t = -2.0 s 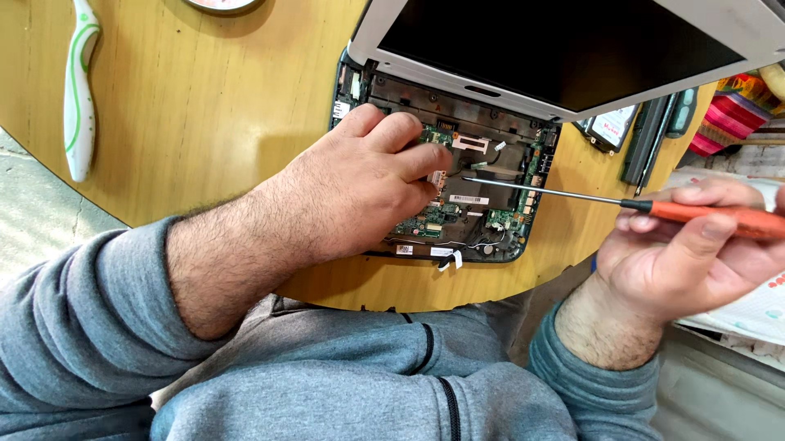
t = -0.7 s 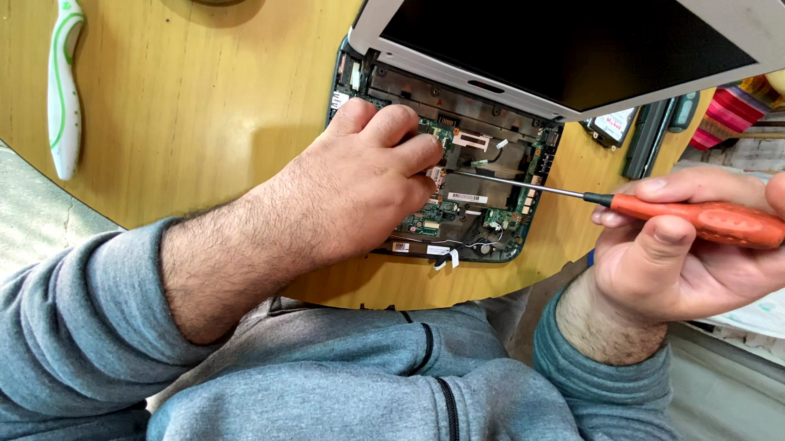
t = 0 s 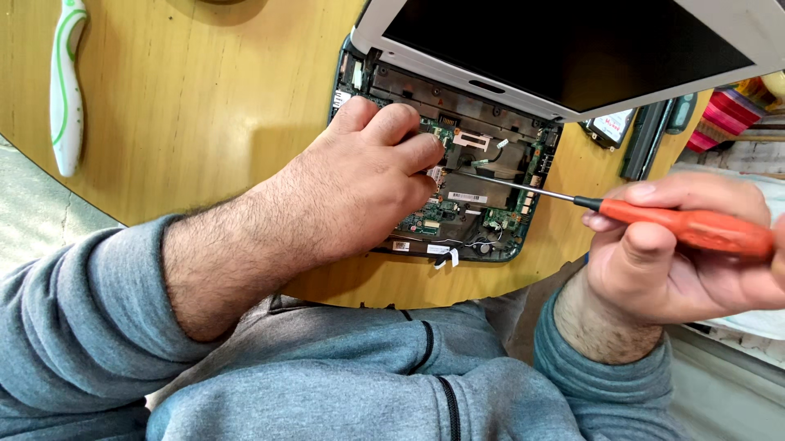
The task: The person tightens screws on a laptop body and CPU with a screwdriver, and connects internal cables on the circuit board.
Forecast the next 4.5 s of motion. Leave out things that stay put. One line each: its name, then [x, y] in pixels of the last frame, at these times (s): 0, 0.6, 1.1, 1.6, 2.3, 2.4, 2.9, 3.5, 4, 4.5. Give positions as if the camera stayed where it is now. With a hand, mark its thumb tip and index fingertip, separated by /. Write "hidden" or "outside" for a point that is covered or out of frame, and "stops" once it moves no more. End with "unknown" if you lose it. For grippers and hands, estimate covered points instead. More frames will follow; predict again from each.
orange-handled screwdriver: [610, 208] [605, 210] [605, 208] [608, 211] [607, 218] [608, 217] [610, 219] [592, 233] [586, 228] [582, 227]
right hand: [655, 233]/outside [678, 256]/[778, 214] [665, 253]/[777, 215] [683, 253]/[777, 217] [677, 261]/[778, 241] [682, 265]/[782, 239] [685, 267]/[780, 243] [665, 279]/[715, 265] [662, 271]/[700, 254] [656, 270]/[690, 251]

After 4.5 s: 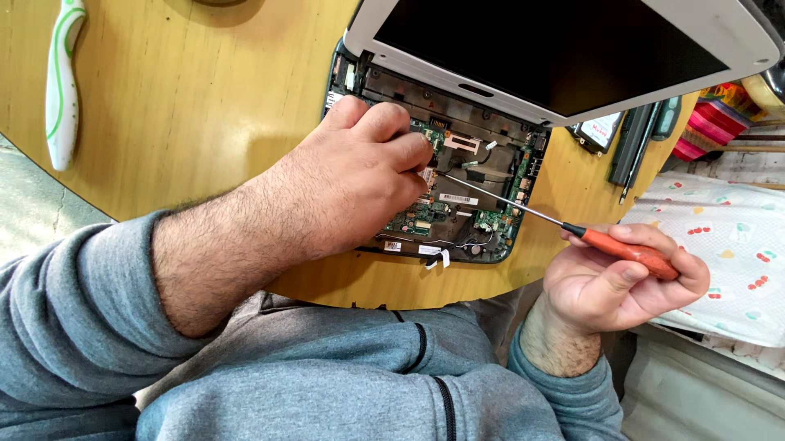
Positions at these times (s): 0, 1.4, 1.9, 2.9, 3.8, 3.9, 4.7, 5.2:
orange-handled screwdriver: [570, 228] [569, 232] [572, 227] [591, 225] [573, 260] [563, 253] [556, 245] [566, 224]
left hand: [390, 196]/[398, 195] [399, 196]/[398, 201] [402, 210]/[410, 201] [392, 204]/[402, 207] [415, 190]/[412, 185] [411, 199]/[410, 189] [415, 201]/[414, 186] [419, 195]/[404, 195]
right hand: [641, 270]/[674, 251] [631, 274]/[675, 260] [638, 264]/[675, 249] [679, 258]/[699, 236] [620, 309]/[710, 337] [607, 302]/[697, 325] [596, 293]/[688, 312] [656, 294]/[725, 273]

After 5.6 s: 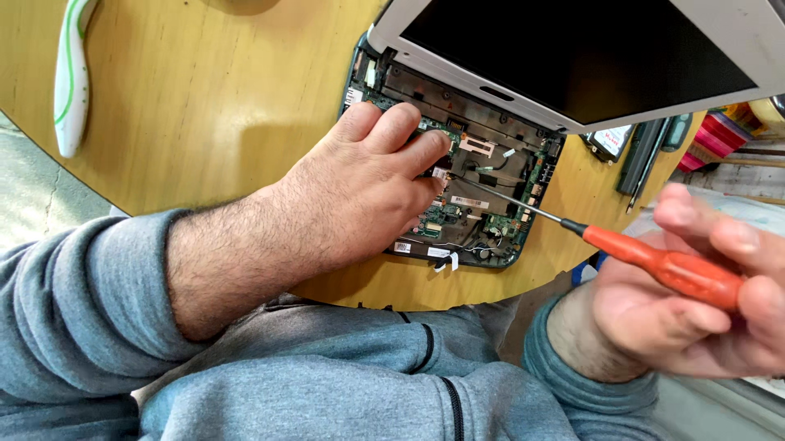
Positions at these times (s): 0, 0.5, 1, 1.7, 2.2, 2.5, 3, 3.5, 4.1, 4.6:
orange-handled screwdriver: [595, 235] [610, 209] [617, 209] [613, 209] [623, 193] [621, 190] [610, 206] [618, 191] [610, 198] [612, 193]
left hand: [432, 198]/[422, 194] [430, 193]/[415, 192] [417, 208]/[415, 192] [416, 221]/[418, 191] [410, 228]/[422, 190] [409, 227]/[424, 192] [411, 228]/[420, 195] [409, 232]/[420, 196] [419, 172]/[413, 169] [406, 179]/[414, 170]
right hand: [721, 330]/[770, 296] [741, 267]/[721, 209] [730, 270]/[776, 219] [704, 265]/outside [714, 237]/outside [691, 229]/outside [659, 245]/outside [700, 247]/outside [682, 232]/[668, 203] [700, 225]/[693, 182]

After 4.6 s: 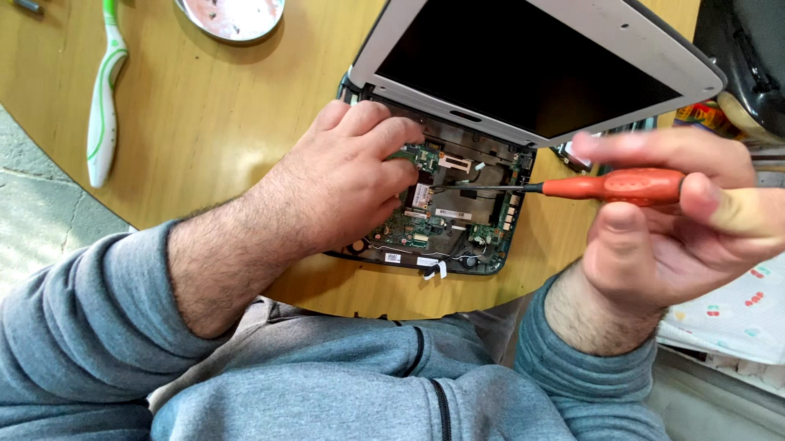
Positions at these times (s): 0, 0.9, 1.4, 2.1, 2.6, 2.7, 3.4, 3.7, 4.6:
orange-handled screwdriver: [559, 187] [553, 200] [548, 203] [727, 313] [614, 273] [592, 266] [534, 228] [532, 192] [532, 192]
left hand: [393, 192]/[400, 184] [389, 174]/[407, 158] [377, 166]/[394, 148] [388, 163]/[399, 161] [346, 89]/[333, 60] [341, 80]/[331, 46] [343, 62]/[352, 53] [345, 84]/[355, 56] [396, 266]/[396, 261]
right hand: [619, 203]/[622, 173] [620, 219]/[693, 210] [603, 231]/[689, 220] outside [601, 352]/[607, 328] [573, 341]/[576, 323] [513, 285]/[513, 279] [499, 299]/[505, 292] [444, 264]/[441, 265]

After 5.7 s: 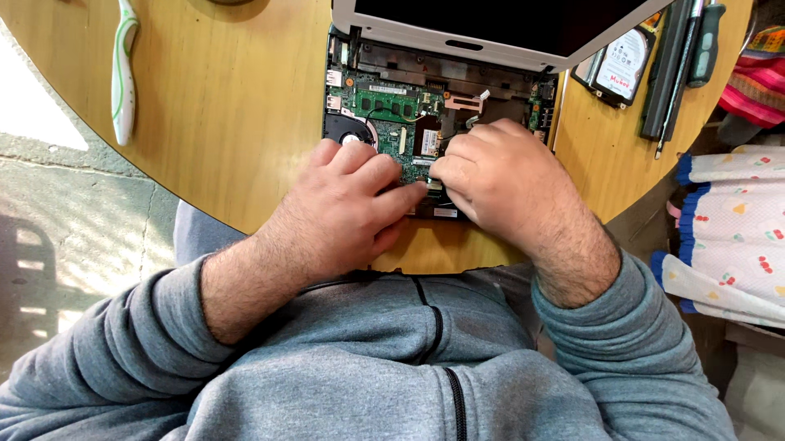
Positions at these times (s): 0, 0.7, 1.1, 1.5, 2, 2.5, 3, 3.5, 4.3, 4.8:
left hand: [403, 211]/[418, 189] [401, 214]/[418, 186] [403, 211]/[426, 181] [400, 209]/[402, 190] [401, 210]/[405, 188] [401, 209]/[388, 197] [400, 213]/[388, 198] [415, 210]/[392, 199] [423, 181]/[407, 189] [426, 180]/[406, 187]
right hand: [445, 178]/[456, 183] [447, 176]/[435, 174] [440, 183]/[443, 174] [446, 180]/[445, 175] [443, 176]/[443, 178] [438, 194]/[436, 181] [434, 186]/[438, 184] [456, 201]/[461, 204] [441, 185]/[447, 182] [444, 188]/[449, 181]

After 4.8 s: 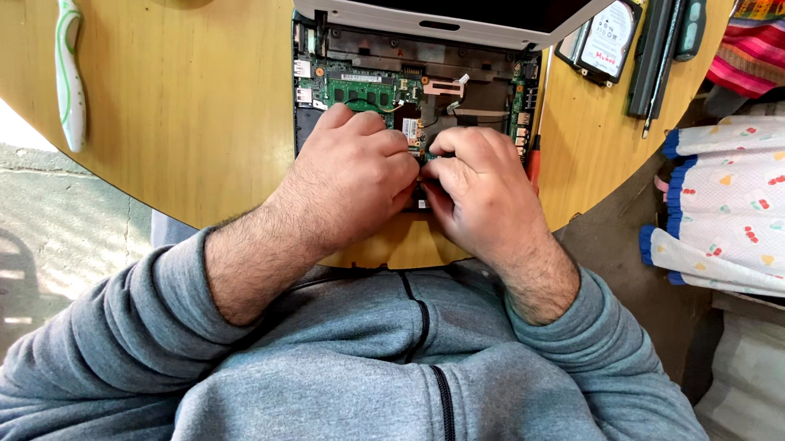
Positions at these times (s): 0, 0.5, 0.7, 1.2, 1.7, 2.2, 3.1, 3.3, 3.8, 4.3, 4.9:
left hand: [411, 172]/[390, 180] [402, 168]/[394, 181] [402, 170]/[392, 181] [317, 134]/[309, 120] [391, 98]/[377, 112] [347, 159]/[345, 170] [364, 160]/[360, 174] [365, 164]/[362, 175] [367, 164]/[365, 175] [375, 166]/[366, 177] [371, 158]/[370, 167]
right hand: [430, 179]/[434, 172] [432, 174]/[437, 168] [429, 178]/[430, 172] [441, 191]/[453, 178] [431, 190]/[444, 190] [425, 194]/[438, 196] [419, 199]/[433, 196] [421, 198]/[434, 193] [422, 197]/[436, 189] [422, 196]/[431, 183] [422, 194]/[429, 181]

